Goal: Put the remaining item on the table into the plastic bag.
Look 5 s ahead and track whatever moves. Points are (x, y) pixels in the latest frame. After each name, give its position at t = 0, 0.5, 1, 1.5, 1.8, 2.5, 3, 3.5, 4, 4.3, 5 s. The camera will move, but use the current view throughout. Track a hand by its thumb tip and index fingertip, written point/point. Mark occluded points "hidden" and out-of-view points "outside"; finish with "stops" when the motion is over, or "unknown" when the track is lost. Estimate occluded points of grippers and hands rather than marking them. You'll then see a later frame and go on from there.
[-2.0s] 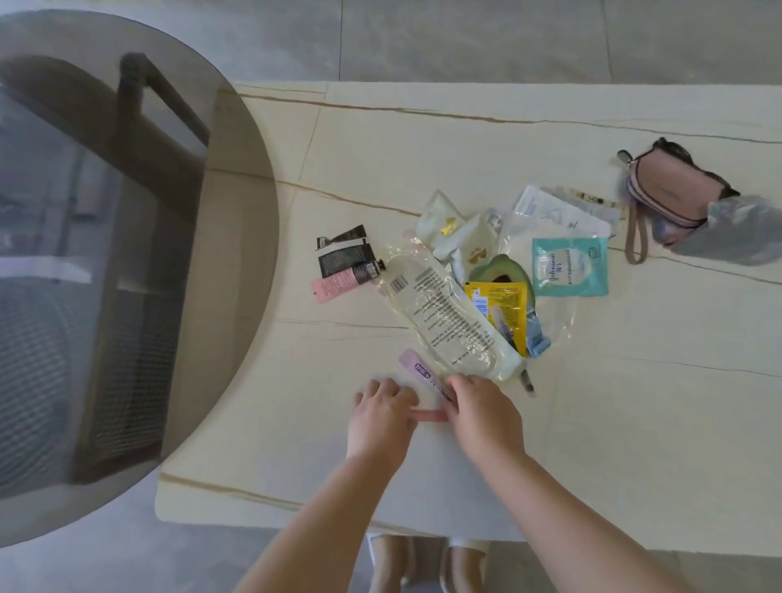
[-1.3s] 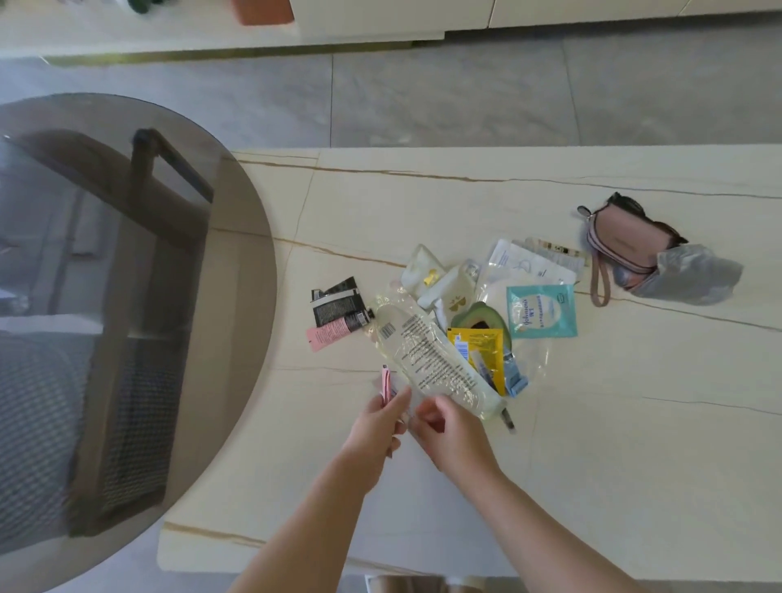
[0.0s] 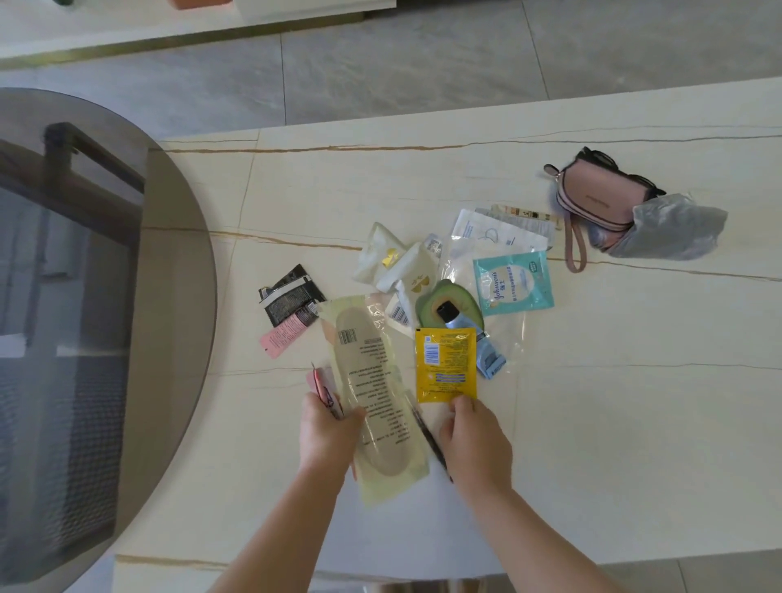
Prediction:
long pale yellow insole packet: (374, 397) (361, 415) (361, 396) (505, 357) hidden hidden hidden hidden hidden hidden hidden
slim pink pen: (328, 396) (327, 404) (313, 379) (379, 284) (672, 200) hidden hidden hidden hidden hidden outside
small lilac sachet: (318, 384) (312, 403) (294, 380) (356, 276) (727, 414) hidden hidden hidden hidden hidden hidden
dark pen with clear cap: (429, 438) (412, 437) (429, 440) hidden hidden hidden hidden hidden hidden hidden hidden
yellow sachet: hidden (402, 432) (411, 417) (663, 446) hidden hidden hidden hidden hidden hidden hidden
left hand: (359, 407)/(340, 403) (337, 430)/(334, 420) (330, 420)/(333, 390) (451, 391)/(450, 334) unknown
right hand: (453, 408)/(452, 401) (425, 436)/(427, 421) (402, 400)/(404, 402) (682, 427)/(664, 401) unknown

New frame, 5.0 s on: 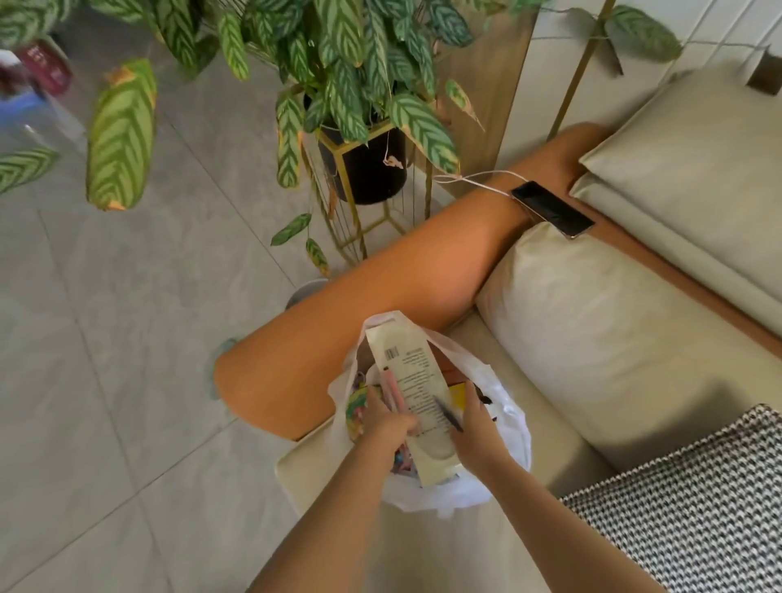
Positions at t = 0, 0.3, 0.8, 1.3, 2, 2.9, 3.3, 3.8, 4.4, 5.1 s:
small lilac sachet: hidden (367, 404) (371, 422) stops
dark pen with clear cap: (448, 415) (429, 458) (429, 458) (429, 458) (429, 458) hidden hidden hidden hidden hidden
left hand: (418, 421)/(374, 387) (394, 450)/(382, 406) (379, 474)/(381, 468) (341, 587)/(353, 565) outside unknown
right hand: (456, 421)/(461, 380) (446, 448)/(441, 392) (441, 461)/(430, 419) (423, 569)/(432, 520) outside unknown

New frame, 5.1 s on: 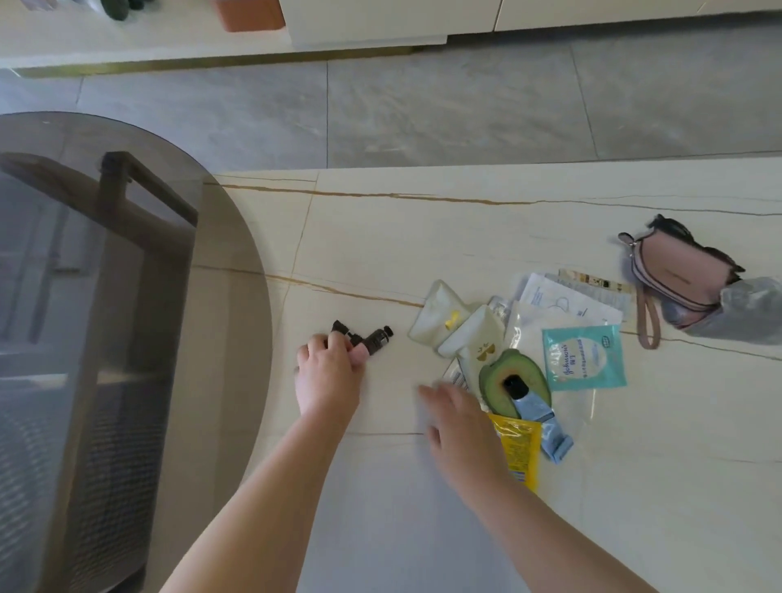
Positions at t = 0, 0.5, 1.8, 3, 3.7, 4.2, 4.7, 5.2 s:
yellow sachet: (516, 449) (516, 449) (640, 501) hidden hidden hidden hidden hidden
pink tube with black cap: (363, 350) (415, 419) (517, 466) hidden hidden hidden hidden hidden
black sachets: (345, 334) (395, 412) (538, 521) hidden hidden hidden hidden hidden
blue tube with black cap: (540, 419) (565, 400) (664, 487) hidden hidden hidden hidden hidden
left hand: (357, 350)/(341, 344) (420, 432)/(388, 411) (524, 483)/(544, 490) unknown
right hand: (435, 420)/(418, 380) (554, 417)/(579, 403) (687, 500)/(718, 449) unknown

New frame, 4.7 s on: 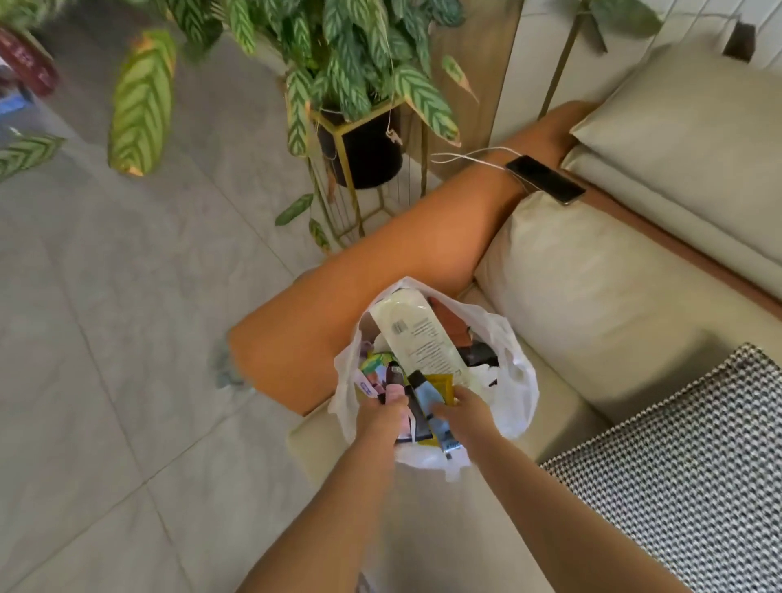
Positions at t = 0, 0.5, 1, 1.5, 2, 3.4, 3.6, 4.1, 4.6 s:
yellow sachet: (437, 401) (428, 404) (432, 377) (438, 384) (440, 409) hidden hidden hidden hidden
pink tube with black cap: (396, 394) (389, 396) (411, 402) (415, 438) hidden hidden hidden hidden hidden
black sachets: (417, 422) (403, 419) (393, 408) (391, 431) hidden hidden hidden hidden hidden
blue tube with black cap: (434, 412) (422, 408) (428, 385) (438, 389) hidden hidden hidden hidden hidden
left hand: (408, 399)/(396, 403) (396, 395)/(392, 408) (414, 419)/(389, 392) (385, 450)/(396, 450) (419, 435)/(425, 429) outside outside outside outside
right hand: (433, 405)/(439, 395) (421, 401)/(429, 394) (432, 383)/(437, 380) (439, 381)/(441, 376) (457, 421)/(454, 409) (369, 588)/(375, 576) outside outside outside

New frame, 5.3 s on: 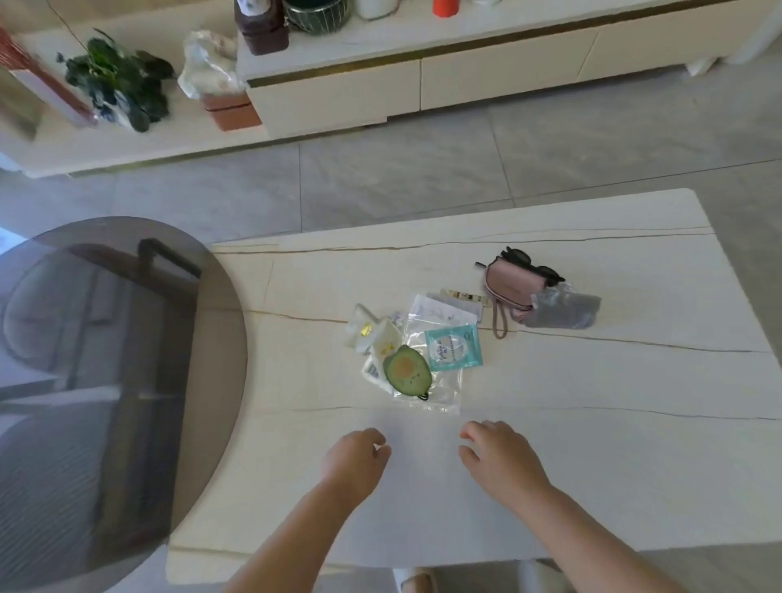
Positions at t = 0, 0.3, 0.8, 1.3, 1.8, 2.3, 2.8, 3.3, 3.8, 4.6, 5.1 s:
avocado-shaped pouch: (408, 372) (408, 372) (404, 372) (445, 364) (455, 368) (459, 370) (484, 391) (679, 445) hidden hidden hidden
teal sachet: (453, 347) (453, 347) (453, 347) (464, 344) (468, 354) (461, 358) (481, 402) (644, 385) outside hidden hidden
cream packets with gold logo: (374, 334) (374, 334) (373, 332) (373, 334) (375, 339) (361, 340) (380, 361) (508, 365) outside hidden hidden
left hand: (385, 440)/(385, 436) (381, 388)/(379, 381) (378, 344)/(364, 328) (384, 344)/(366, 339) (384, 344)/(366, 333) (368, 339)/(353, 333) (384, 358)/(377, 347) (518, 382)/(501, 335) outside unknown
right hand: (462, 437)/(460, 428) (426, 387)/(429, 377) (402, 374)/(423, 350) (447, 365)/(458, 357) (459, 360)/(471, 351) (459, 368)/(469, 357) (482, 389)/(496, 383) (654, 434)/(668, 409) outside unknown

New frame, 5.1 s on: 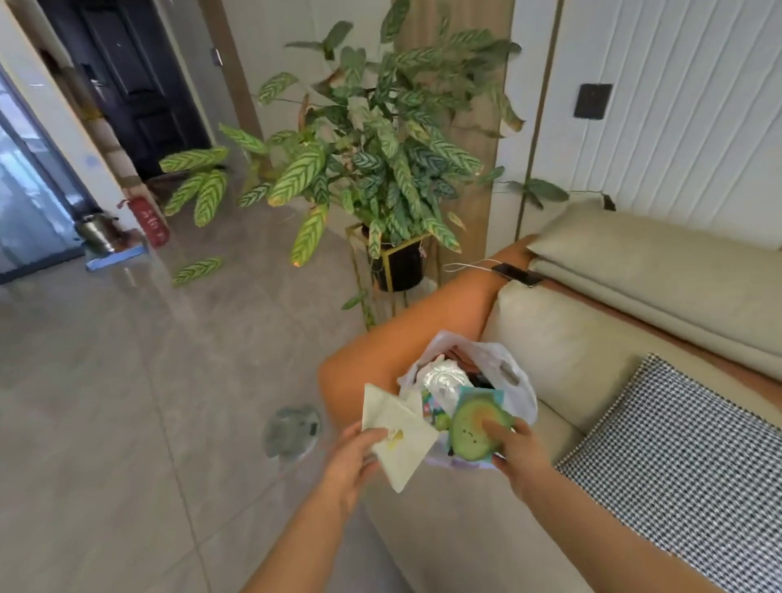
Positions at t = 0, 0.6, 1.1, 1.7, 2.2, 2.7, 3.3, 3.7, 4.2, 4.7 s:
avocado-shaped pouch: (478, 427) (487, 375) (476, 396) (473, 410) (470, 425) hidden hidden hidden hidden hidden
teal sachet: (480, 401) (475, 377) (477, 394) (491, 405) (491, 405) hidden hidden hidden hidden hidden
cream packets with gold logo: (398, 434) (443, 385) (441, 393) (445, 393) (445, 393) (445, 393) hidden hidden hidden hidden
left hand: (386, 434)/(385, 421) (445, 377)/(431, 371) (445, 394)/(428, 387) (437, 390)/(433, 388) (336, 545)/(338, 549) outside outside unknown
right hand: (484, 424)/(489, 416) (493, 377)/(490, 376) (492, 395)/(487, 382) (462, 391)/(455, 387) (372, 503)/(367, 517) outside outside unknown

